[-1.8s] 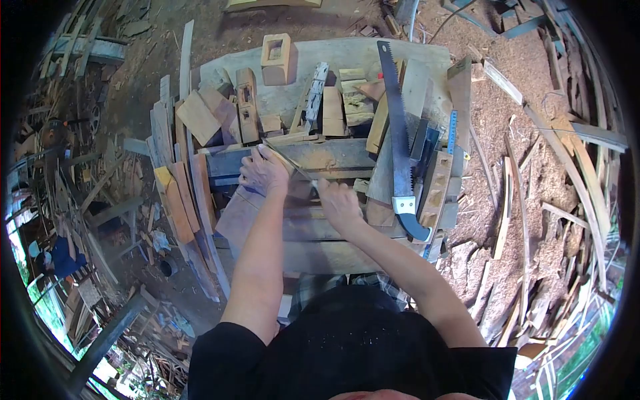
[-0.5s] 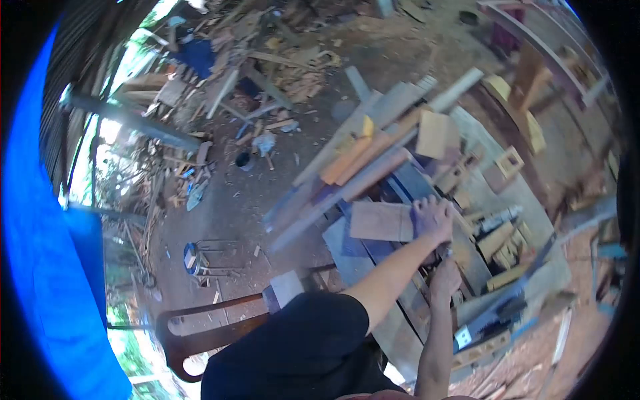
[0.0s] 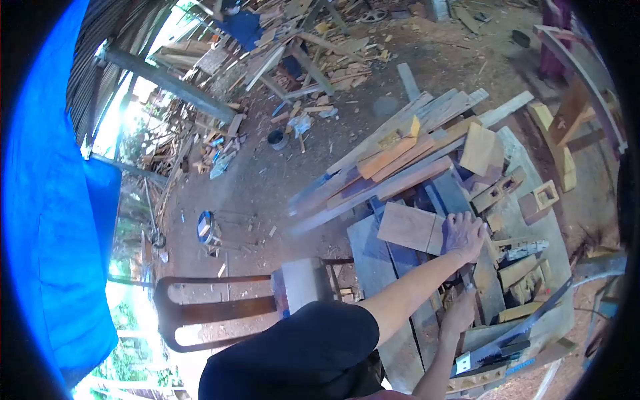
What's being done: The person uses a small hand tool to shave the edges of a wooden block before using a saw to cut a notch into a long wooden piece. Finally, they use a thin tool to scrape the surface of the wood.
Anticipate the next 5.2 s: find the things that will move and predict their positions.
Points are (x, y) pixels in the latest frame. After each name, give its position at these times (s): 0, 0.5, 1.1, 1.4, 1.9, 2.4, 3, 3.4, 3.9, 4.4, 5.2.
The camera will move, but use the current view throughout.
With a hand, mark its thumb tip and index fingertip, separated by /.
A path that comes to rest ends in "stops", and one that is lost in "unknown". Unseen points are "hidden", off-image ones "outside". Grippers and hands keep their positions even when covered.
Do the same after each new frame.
rectangular wooden block: (428, 233) (427, 229) (412, 235) (408, 238) (385, 268) (392, 275) (394, 290) (400, 290) (404, 292) (406, 286) (414, 288)
flat metal file with handle: (473, 273) (477, 271) (460, 277) (456, 281) (433, 309) (410, 334) (421, 335) (423, 334) (421, 333) (428, 335) (428, 335)
left hand: (483, 225)/(478, 224) (482, 218)/(477, 218) (468, 255)/(462, 221) (426, 269)/(447, 225) (394, 298)/(424, 276) (401, 304)/(429, 286) (405, 319)/(435, 301) (451, 303)/(448, 293) (451, 298)/(444, 290) (450, 291)/(443, 281) (452, 293)/(437, 282)
right hand: (465, 288)/(468, 288) (469, 287)/(473, 289) (452, 293)/(456, 297) (447, 297)/(452, 302) (390, 336)/(399, 337) (393, 341)/(400, 343) (397, 352)/(403, 351) (398, 356)/(403, 356) (396, 354)/(400, 355) (401, 351)/(407, 350) (406, 347)/(415, 347)

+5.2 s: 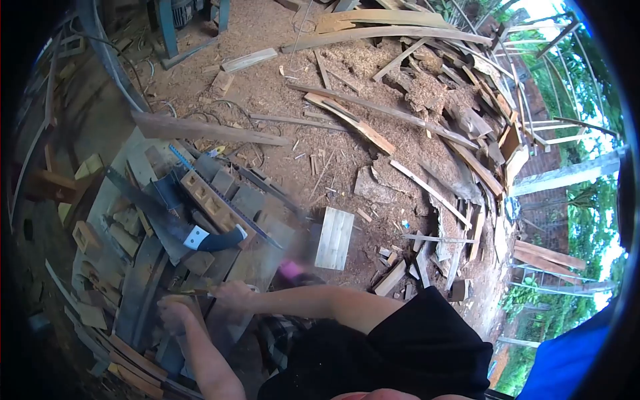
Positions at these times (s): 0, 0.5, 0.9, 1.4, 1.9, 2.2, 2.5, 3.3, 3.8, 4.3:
flat metal file with handle: (200, 292) (192, 296) (188, 294) (192, 293) (194, 295) (191, 297) (187, 295) (191, 296) (182, 297) (201, 298)
right hand: (223, 300)/(220, 290) (215, 303)/(212, 294) (218, 298)/(216, 293) (216, 290)/(213, 287) (214, 295)/(211, 293) (214, 295)/(213, 294) (215, 296)/(214, 296) (213, 297)/(214, 295) (208, 298)/(209, 297) (220, 299)/(220, 296)

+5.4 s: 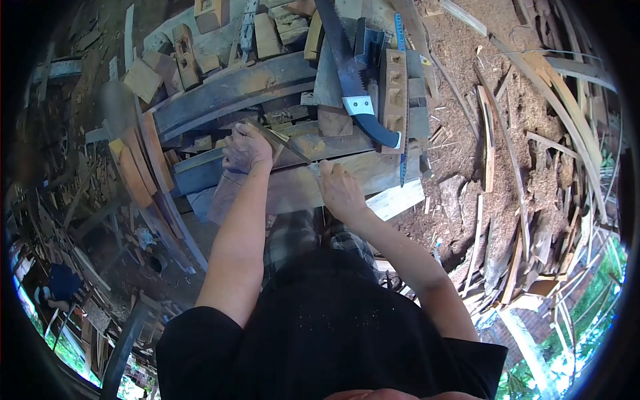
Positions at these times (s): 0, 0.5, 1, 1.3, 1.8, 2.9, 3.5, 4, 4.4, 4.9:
rectangular wooden block: (239, 175) (237, 185) (239, 186) (237, 187) (238, 195) stops
flat metal file with handle: (299, 153) (260, 187) (257, 185) (287, 153) (301, 153) (276, 137) (278, 135) (302, 146) (298, 145) (286, 137)
left hand: (240, 125)/(240, 129) (240, 129)/(236, 130) (243, 130)/(243, 134) (239, 132)/(237, 134) (250, 138)/(236, 138) (243, 135)/(236, 139) stops
right hand: (323, 178)/(330, 172) (297, 228)/(293, 239) (285, 229)/(283, 235) (304, 194)/(307, 200) (328, 177)/(333, 171) (300, 150)/(303, 145) (305, 152)/(309, 147) (321, 159)/(325, 155) (320, 159)/(322, 154) (313, 156)/(317, 149)

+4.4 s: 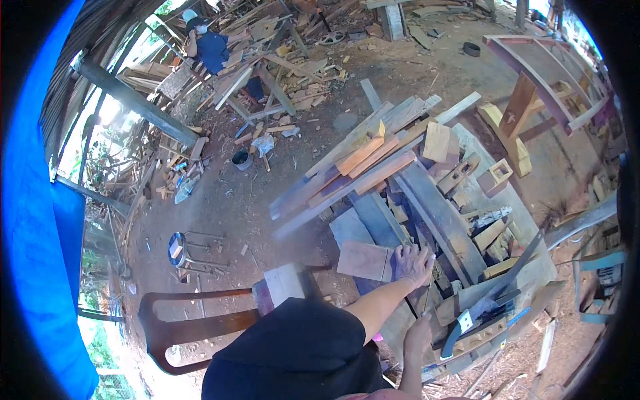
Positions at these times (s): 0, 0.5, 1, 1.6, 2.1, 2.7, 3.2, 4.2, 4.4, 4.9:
rectangular wooden block: (382, 264) (381, 264) (383, 264) (383, 263) (384, 263) (384, 263) (386, 265) (394, 265) (393, 266) (400, 261)
flat metal file with handle: (428, 295) (430, 284) (427, 302) (430, 298) (432, 285) (432, 277) (430, 283) (425, 292) (431, 281) (428, 298)
right hand: (423, 314)/(426, 314) (423, 308)/(427, 309) (420, 314)/(423, 316) (422, 321)/(429, 319) (428, 306)/(431, 306) (428, 301)/(431, 302) (426, 305)/(428, 305) (416, 313)/(419, 314) (418, 309)/(421, 311) (416, 320)/(420, 320)

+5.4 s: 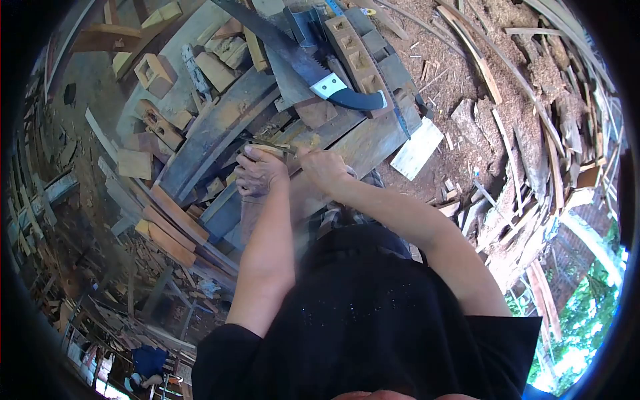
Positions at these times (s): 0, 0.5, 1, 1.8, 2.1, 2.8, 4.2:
rectangular wooden block: (256, 196) (256, 195) (256, 195) (259, 193) (264, 188) (265, 186) (259, 196)
flat metal file with handle: (278, 146) (296, 155) (286, 148) (285, 147) (399, 153) (539, 178) (489, 188)
left hand: (249, 149)/(245, 159) (250, 145)/(244, 155) (250, 146)/(243, 156) (251, 147)/(241, 157) (250, 149)/(240, 157) (249, 151)/(237, 157) (281, 171)/(245, 160)
right hand: (315, 165)/(315, 159) (326, 170)/(326, 164) (322, 169)/(323, 162) (317, 170)/(314, 155) (404, 204)/(403, 194) (534, 181)/(532, 183) (486, 190)/(488, 189)

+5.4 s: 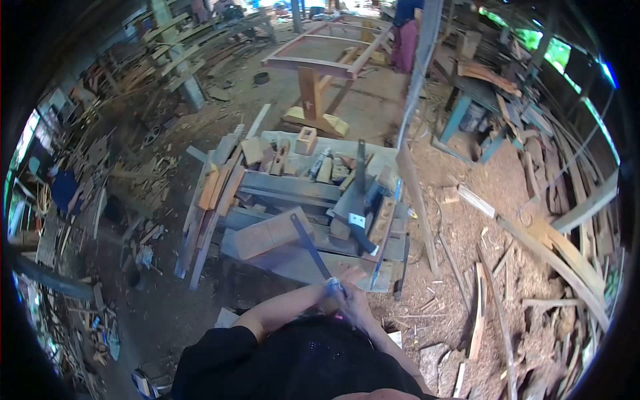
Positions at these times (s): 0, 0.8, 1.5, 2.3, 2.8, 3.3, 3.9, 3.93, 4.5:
flat metal file with handle: (316, 258) (281, 252) (306, 242) (313, 232) (309, 223) (313, 235) stops
left hand: (353, 293)/(358, 280) (331, 274)/(332, 264) (316, 280)/(316, 272) (300, 203)/(295, 207) stops
right hand: (336, 288)/(339, 289) (310, 278)/(311, 275) (323, 267)/(324, 271) (320, 253)/(324, 251) (316, 245)/(318, 245) (319, 253)/(321, 253) stops

